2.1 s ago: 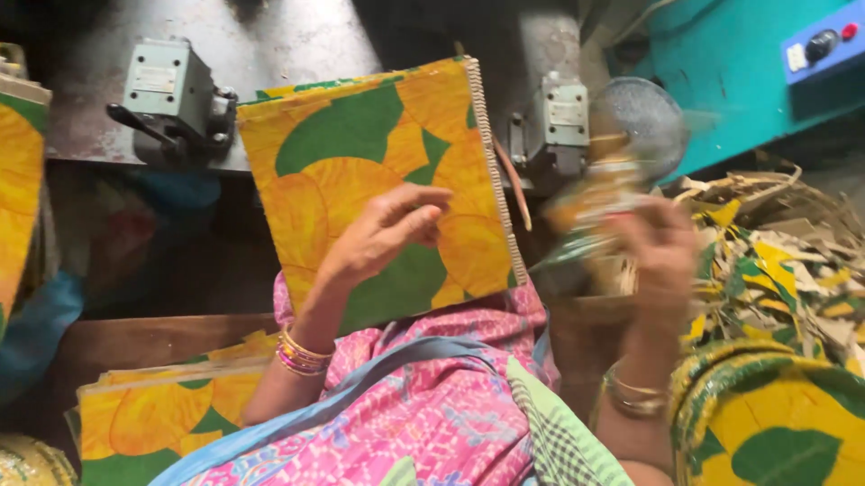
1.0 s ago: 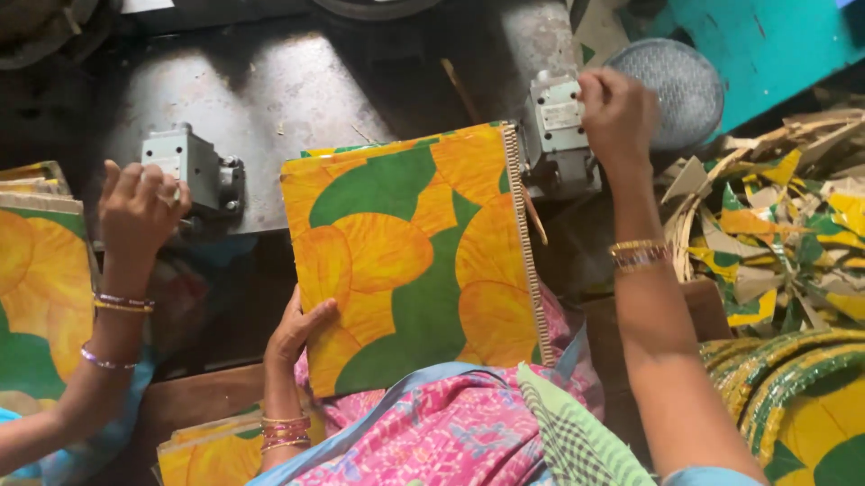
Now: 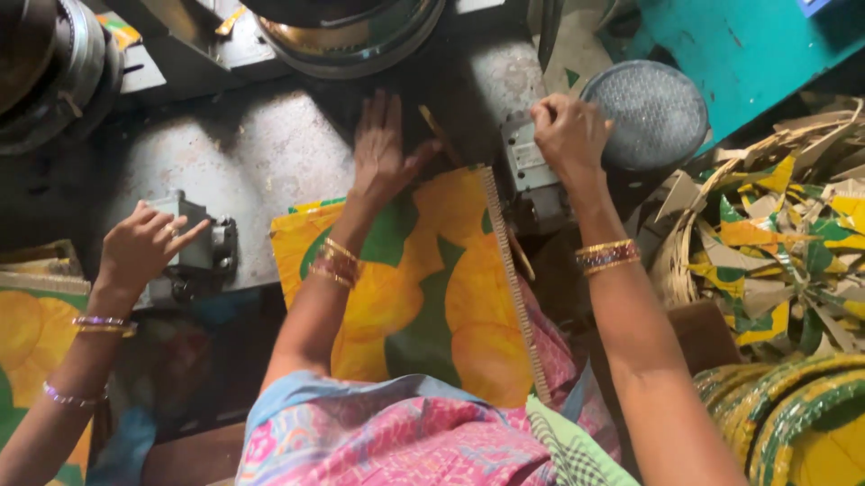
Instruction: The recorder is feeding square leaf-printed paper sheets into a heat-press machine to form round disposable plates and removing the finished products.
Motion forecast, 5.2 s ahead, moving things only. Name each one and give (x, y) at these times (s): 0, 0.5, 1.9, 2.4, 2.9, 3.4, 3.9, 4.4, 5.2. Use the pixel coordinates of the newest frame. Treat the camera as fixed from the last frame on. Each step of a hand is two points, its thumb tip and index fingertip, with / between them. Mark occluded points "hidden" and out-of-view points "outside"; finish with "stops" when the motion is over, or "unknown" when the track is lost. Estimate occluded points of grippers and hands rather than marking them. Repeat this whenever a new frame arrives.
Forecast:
black-knobbed press lever: (551, 116) (542, 111) (526, 218) stops
round leaf-printed plate: (345, 24) (357, 24) (770, 365) (844, 443) (844, 443) (844, 443) (844, 443) (844, 443) hidden
square leaf-printed sheet: (412, 290) (412, 290) (412, 290) (381, 274) (386, 286) (380, 286) (307, 152) (334, 53) (341, 58)
stack of leaf-printed sheets: (412, 294) (412, 294) (412, 294) (379, 281) (360, 316) stops
left hand: (436, 145)/(392, 98) (395, 88)/(371, 61) (283, 318)/(251, 293) (295, 344)/(266, 323) (304, 352)/(273, 336) (276, 377)/(277, 358) (297, 232)/(281, 225) (288, 136)/(301, 135) (285, 109)/(286, 109)
right hand: (535, 108)/(536, 111) (521, 108)/(524, 110) (524, 302)/(541, 282) (469, 316)/(495, 288) (497, 321)/(510, 304) (511, 316)/(520, 289) (502, 305)/(506, 278) (499, 338)/(497, 325) (493, 340)/(491, 331)

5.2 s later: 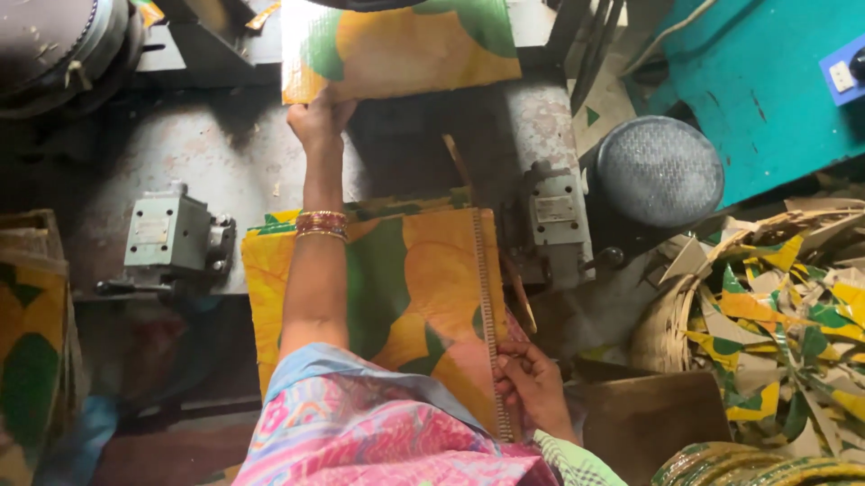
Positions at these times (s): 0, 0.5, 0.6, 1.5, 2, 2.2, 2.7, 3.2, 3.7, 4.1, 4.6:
black-knobbed press lever: (607, 258) (607, 258) (607, 258) (607, 258) (534, 246) (534, 252) (528, 270) (526, 272) (526, 269) (526, 273) (532, 306)
square leaf-printed sheet: (399, 38) (405, 37) (403, 38) (380, 22) (365, 24) (362, 27) (361, 23) (357, 29) (355, 40) (351, 44) (309, 142)
left hand: (327, 80)/(327, 79) (330, 79)/(330, 77) (330, 78)/(329, 75) (285, 135)/(284, 139) (269, 68)/(268, 74) (267, 69)/(267, 75) (265, 66)/(263, 71) (261, 67)/(262, 77) (262, 71)/(264, 76) (250, 67)/(257, 80) (233, 240)/(240, 237)
right hand: (504, 362)/(501, 351) (504, 363)/(501, 352) (505, 364)/(502, 353) (573, 194)/(562, 197) (583, 211)/(567, 232) (585, 227)/(569, 245) (581, 256)/(563, 267) (581, 256)/(563, 269) (583, 255)/(563, 267) (583, 254)/(563, 266) (585, 256)/(571, 271)

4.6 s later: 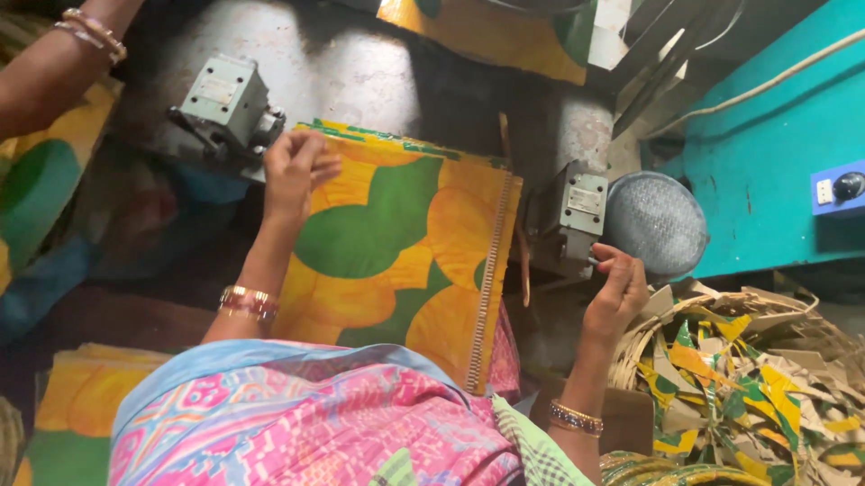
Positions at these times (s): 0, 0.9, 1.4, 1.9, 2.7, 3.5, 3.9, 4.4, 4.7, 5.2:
black-knobbed press lever: (596, 261) (592, 260) (591, 257) (595, 256) (625, 233) hidden hidden (641, 237) stops
square leaf-printed sheet: (489, 32) (489, 32) (489, 32) (489, 32) (489, 32) (471, 66) hidden hidden hidden hidden
curved printed paper offcut: hidden hidden hidden hidden hidden hidden (463, 103) (506, 242) (852, 371) hidden
square leaf-printed sheet: (385, 257) (384, 249) (382, 247) (384, 246) (380, 243) (374, 243) (374, 243) (374, 243) (374, 243) (401, 251)
stack of leaf-printed sheets: (388, 257) (388, 257) (388, 257) (388, 257) (388, 257) (388, 257) (388, 257) (388, 257) (388, 257) (405, 248)
left hand: (314, 135)/(316, 137) (280, 212)/(269, 211) (284, 218)/(273, 219) (278, 221)/(267, 221) (266, 210)/(257, 209) (391, 44)/(394, 59) (356, 56)/(357, 80) (461, 238)/(470, 251) (391, 220)/(391, 209) (323, 263)/(320, 245)
right hand: (624, 255)/(603, 268) (617, 255)/(594, 248) (616, 254)/(592, 246) (619, 256)/(598, 247) (637, 191)/(634, 195) (571, 98)/(567, 102) (552, 121)/(553, 124) (538, 276)/(551, 251) (824, 412)/outside (663, 204)/(700, 192)

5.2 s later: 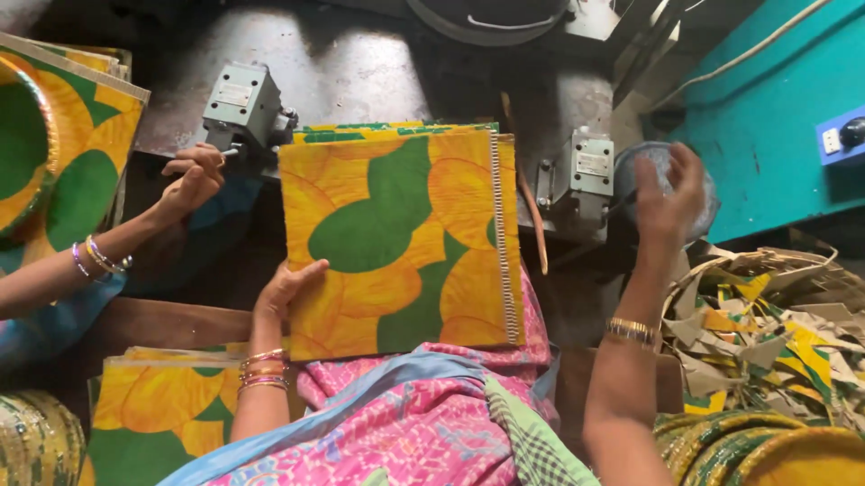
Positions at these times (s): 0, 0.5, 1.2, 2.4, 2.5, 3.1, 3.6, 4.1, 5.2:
black-knobbed press lever: (627, 200) (613, 151) (630, 129) (637, 132) (639, 134) (644, 135) (655, 136) (648, 143) hidden
round leaf-printed plate: hidden hidden hidden outside outside outside outside (506, 115) outside
square leaf-printed sheet: (399, 243) (422, 265) (429, 257) (429, 257) (429, 257) (429, 257) (429, 257) (429, 257) (406, 224)
stack of leaf-printed sheets: (403, 240) (426, 262) (433, 256) (433, 256) (433, 256) (433, 256) (433, 256) (433, 256) (414, 228)
left hand: (324, 262)/(319, 246) (351, 277)/(345, 252) (359, 191)/(334, 176) (534, 66)/(508, 5) (538, 60)/outside (557, 48)/(538, 10) (583, 68)/(565, 45) (408, 163)/(412, 146) (678, 272)/(701, 243)
right hand: (644, 161)/(679, 144) (593, 142)/(599, 139) (616, 119)/(617, 129) (625, 131)/(623, 141) (624, 131)/(621, 142) (624, 133)/(623, 143) (629, 133)/(626, 141) (629, 134)/(631, 145) (454, 310)/(452, 295)

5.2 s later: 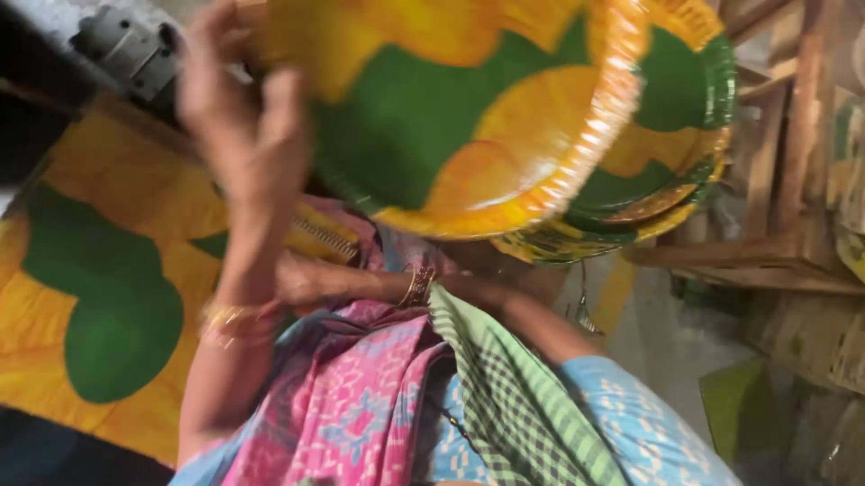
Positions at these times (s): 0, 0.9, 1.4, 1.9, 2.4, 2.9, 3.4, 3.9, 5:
round leaf-printed plate: (453, 88) (393, 379) (393, 379) (393, 379) (393, 379) (393, 379) (393, 379) (393, 379) hidden
square leaf-printed sheet: (128, 283) (198, 302) (182, 301) (83, 358) (38, 338) outside outside outside outside
stack of leaf-printed sheets: (132, 281) (165, 321) (165, 321) (165, 321) outside (240, 245) (254, 239) (205, 289) (194, 302)
left hand: (280, 74)/(242, 24) (177, 404)/(108, 440) (195, 401)/(142, 425) (100, 482)/(69, 468) outside/(10, 483) outside (72, 439)/(64, 458) (35, 152)/(14, 153) outside
right hand: (250, 296)/(241, 282) (307, 221)/(303, 186) (311, 258)/(298, 227) (293, 220)/(278, 186) (299, 228)/(286, 213) (84, 265)/(61, 264) (100, 246)/(67, 227) (209, 317)/(158, 284) (234, 94)/(230, 46)

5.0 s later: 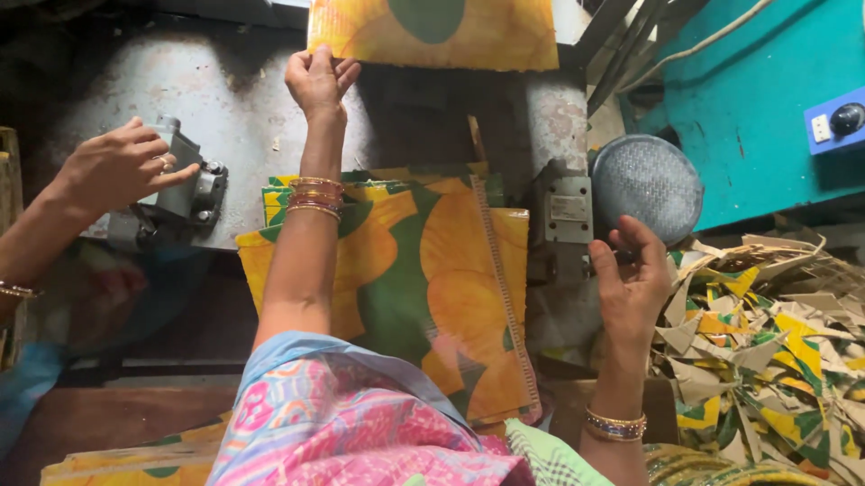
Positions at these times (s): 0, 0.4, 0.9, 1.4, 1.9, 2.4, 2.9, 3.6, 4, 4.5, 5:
black-knobbed press lever: (618, 243) (591, 250) (585, 255) (581, 272) (586, 277) (589, 300) (572, 286) (580, 266) (579, 266) (569, 264) (563, 262)
left hand: (322, 45)/(320, 50) (320, 41)/(318, 47) (317, 28)/(315, 34) (319, 28)/(318, 32) (307, 36)/(295, 50) (298, 279)/(269, 277) (320, 321)/(311, 296) stops
right hand: (596, 245)/(624, 222) (590, 231)/(591, 231) (592, 234)/(592, 245) (582, 283)/(583, 298) (583, 284)/(583, 299) (586, 275)/(589, 292) (580, 254)/(587, 272) (583, 239)/(590, 254) (582, 239)/(587, 254) stops

